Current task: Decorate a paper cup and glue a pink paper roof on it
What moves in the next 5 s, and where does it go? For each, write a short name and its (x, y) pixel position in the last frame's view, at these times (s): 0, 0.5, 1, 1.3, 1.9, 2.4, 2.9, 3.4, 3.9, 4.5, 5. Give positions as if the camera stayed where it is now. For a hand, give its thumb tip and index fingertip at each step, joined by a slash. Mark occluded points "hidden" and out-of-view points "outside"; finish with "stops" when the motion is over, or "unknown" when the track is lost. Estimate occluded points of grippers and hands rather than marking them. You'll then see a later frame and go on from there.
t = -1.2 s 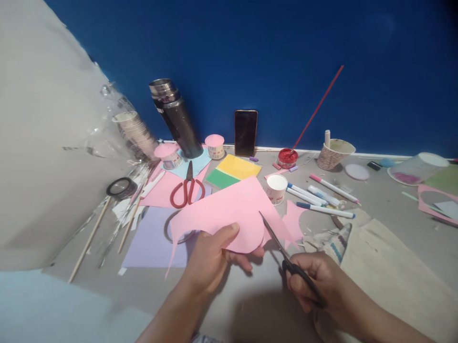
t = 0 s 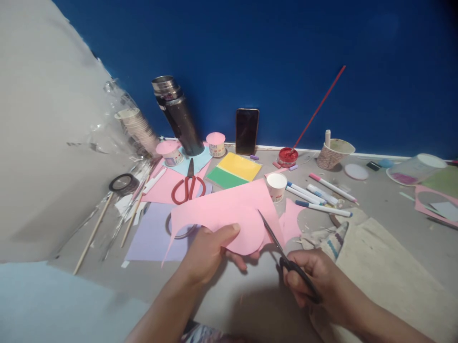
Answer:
pink paper sheet: (224, 207) (223, 208) (223, 206) (223, 206) (224, 206) (224, 204) (223, 203) (224, 204) (224, 205) (233, 193) (238, 199)
left hand: (247, 226)/(256, 251) (245, 228)/(254, 258) (244, 227)/(254, 250) (242, 229)/(246, 257) (240, 229)/(240, 260) (237, 228)/(232, 261) (236, 231)/(229, 258) (237, 233)/(225, 259) (234, 236)/(221, 261) (230, 218)/(211, 222) (236, 220)/(214, 226)
right hand: (277, 275)/(291, 289) (278, 276)/(294, 291) (280, 276)/(296, 291) (279, 279)/(296, 292) (278, 278)/(297, 292) (279, 280)/(299, 292) (276, 278)/(294, 291) (276, 281)/(298, 292) (282, 286)/(293, 294) (282, 282)/(297, 292) (278, 281)/(297, 292)

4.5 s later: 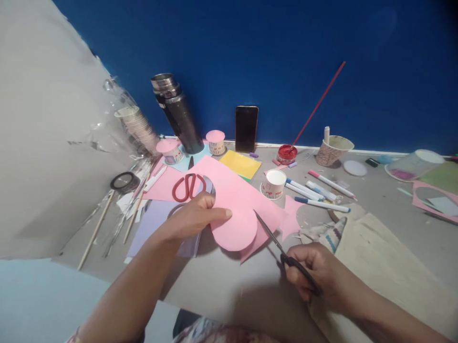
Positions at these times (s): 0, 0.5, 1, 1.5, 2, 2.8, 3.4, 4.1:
black-handled scissors: (285, 256) (285, 255) (285, 258) (285, 259) (283, 259) (283, 262) stops
pink paper sheet: (233, 190) (238, 194) (239, 195) (241, 196) (243, 198) (244, 201) (245, 203) (249, 205)
pink paper circle: (235, 229) (237, 230) (236, 234) (236, 236) (237, 239) (235, 244) (233, 249) (230, 245)
left hand: (230, 214)/(212, 218) (236, 216)/(214, 222) (234, 218)/(211, 218) (235, 220)/(209, 217) (235, 224)/(213, 224) (234, 228)/(210, 225) (232, 231)/(207, 223) (235, 228)/(213, 233)
right hand: (281, 275)/(296, 284) (277, 273)/(295, 284) (277, 277)/(295, 286) (280, 280)/(295, 287) (278, 281)/(294, 289) (275, 286)/(294, 292) (273, 289)/(295, 296) (273, 288)/(293, 296)

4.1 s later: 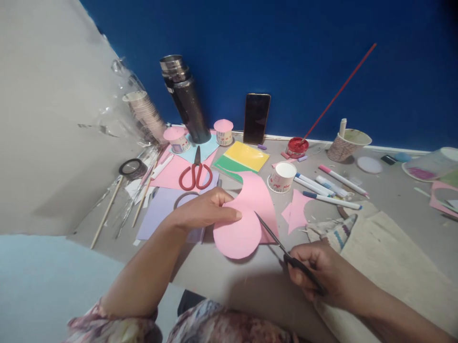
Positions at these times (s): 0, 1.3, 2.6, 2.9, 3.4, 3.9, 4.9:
black-handled scissors: (288, 256) (287, 259) (291, 249) (295, 243) (291, 249) stops
pink paper sheet: (258, 196) (260, 202) (275, 228) (290, 193) (292, 199) (293, 203) (295, 202)
pink paper circle: (238, 233) (237, 240) (245, 217) (255, 205) (249, 212) (249, 215) (249, 217)
left hand: (243, 218)/(221, 222) (243, 225)/(218, 222) (235, 191)/(229, 208) (251, 222)/(254, 213) (260, 215)/(262, 218) (261, 220)/(264, 224) (261, 221)/(261, 220)
right hand: (279, 278)/(298, 287) (281, 278)/(296, 289) (285, 268)/(299, 279) (292, 257)/(297, 270) (294, 264)/(289, 274) (301, 274)/(288, 278) (297, 269)/(295, 279)

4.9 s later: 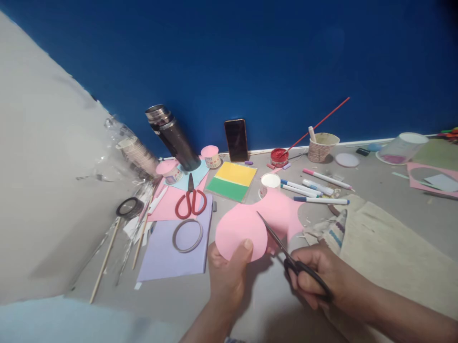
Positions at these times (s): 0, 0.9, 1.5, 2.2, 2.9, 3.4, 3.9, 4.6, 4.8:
black-handled scissors: (291, 260) (291, 261) (292, 264) (291, 265) (292, 267) (292, 267) (293, 269) stops
pink paper sheet: (281, 212) (282, 212) (283, 215) (285, 219) (290, 225) (293, 226) (292, 227) (280, 242) (278, 251)
pink paper circle: (241, 234) (241, 236) (239, 238) (240, 240) (237, 244) (238, 243) (237, 245) stops
left hand: (252, 237)/(255, 235) (252, 239)/(257, 235) (251, 242)/(255, 236) (249, 245)/(251, 239) (247, 250)/(251, 232) (247, 250)/(251, 229) (248, 253)/(251, 233) (247, 257)/(251, 219) (246, 258)/(252, 219)
right hand: (292, 279)/(300, 292) (293, 281)/(301, 294) (291, 287)/(305, 296) (291, 290)/(301, 296) (293, 296)/(305, 301) (296, 297)/(306, 302) (298, 299)/(307, 305) (300, 306)/(306, 307) (301, 304)/(304, 305)

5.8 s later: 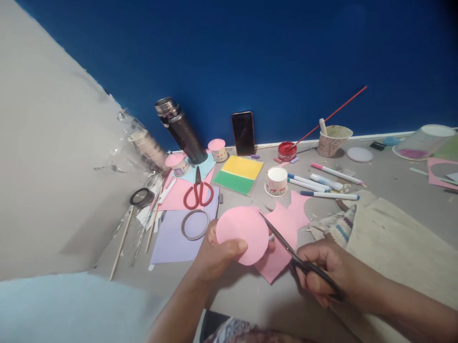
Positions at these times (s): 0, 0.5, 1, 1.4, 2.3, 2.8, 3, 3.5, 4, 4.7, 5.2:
black-handled scissors: (297, 260) (296, 260) (297, 261) (296, 261) (297, 264) (297, 264) (297, 265) (297, 265) (297, 267) stops
pink paper sheet: (278, 250) (277, 252) (275, 226) (276, 242) (276, 249) (274, 252) (274, 255) (272, 263) stops
pink paper circle: (243, 235) (242, 236) (244, 238) (243, 239) (244, 242) (243, 242) (245, 244) (244, 244) (242, 247) (241, 249) (242, 251)
left hand: (251, 245)/(255, 220) (250, 247)/(260, 223) (249, 247)/(251, 229) (251, 249)/(248, 241) (250, 254)/(249, 245) (248, 254)/(248, 241) (250, 256)/(247, 243) (248, 258)/(245, 246) (246, 265)/(242, 259) (244, 265)/(241, 256) (245, 273)/(247, 263)
right hand: (298, 291)/(307, 292) (297, 290)/(308, 293) (295, 291)/(306, 291) (295, 291)/(307, 290) (301, 297)/(310, 295) (301, 298)/(309, 298) (300, 299)/(308, 298) (300, 298)/(308, 298) (302, 301)/(309, 299) (299, 302)/(309, 301) (301, 305)/(310, 301)

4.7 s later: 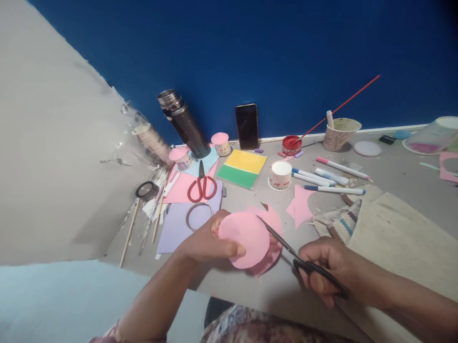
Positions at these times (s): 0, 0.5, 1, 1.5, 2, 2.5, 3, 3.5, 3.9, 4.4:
black-handled scissors: (299, 260) (300, 261) (319, 219) (322, 211) (319, 202) (321, 202) (320, 198) (315, 198) (319, 206) (304, 214)
pink paper sheet: (273, 252) (275, 253) (275, 263) stops
pink paper circle: (244, 240) (245, 242) (263, 216) (291, 231) (275, 208) (282, 218) (289, 214) (267, 199) (283, 212) (267, 210)
left hand: (247, 255)/(244, 247) (248, 262)/(250, 254) (272, 225)/(272, 228) (295, 223)/(289, 223) (280, 203)/(278, 199) (293, 221)/(288, 209) (264, 189)/(269, 205) (281, 206)/(274, 194) (296, 218)/(290, 202) (277, 202)/(272, 196)
right hand: (300, 291)/(310, 290) (303, 293)/(312, 290) (303, 248)/(298, 235) (302, 237)/(308, 224) (302, 222)/(302, 210) (301, 221)/(304, 210) (304, 214)/(309, 212) (307, 200)/(301, 214) (297, 229)/(301, 216) (301, 220)/(297, 233)

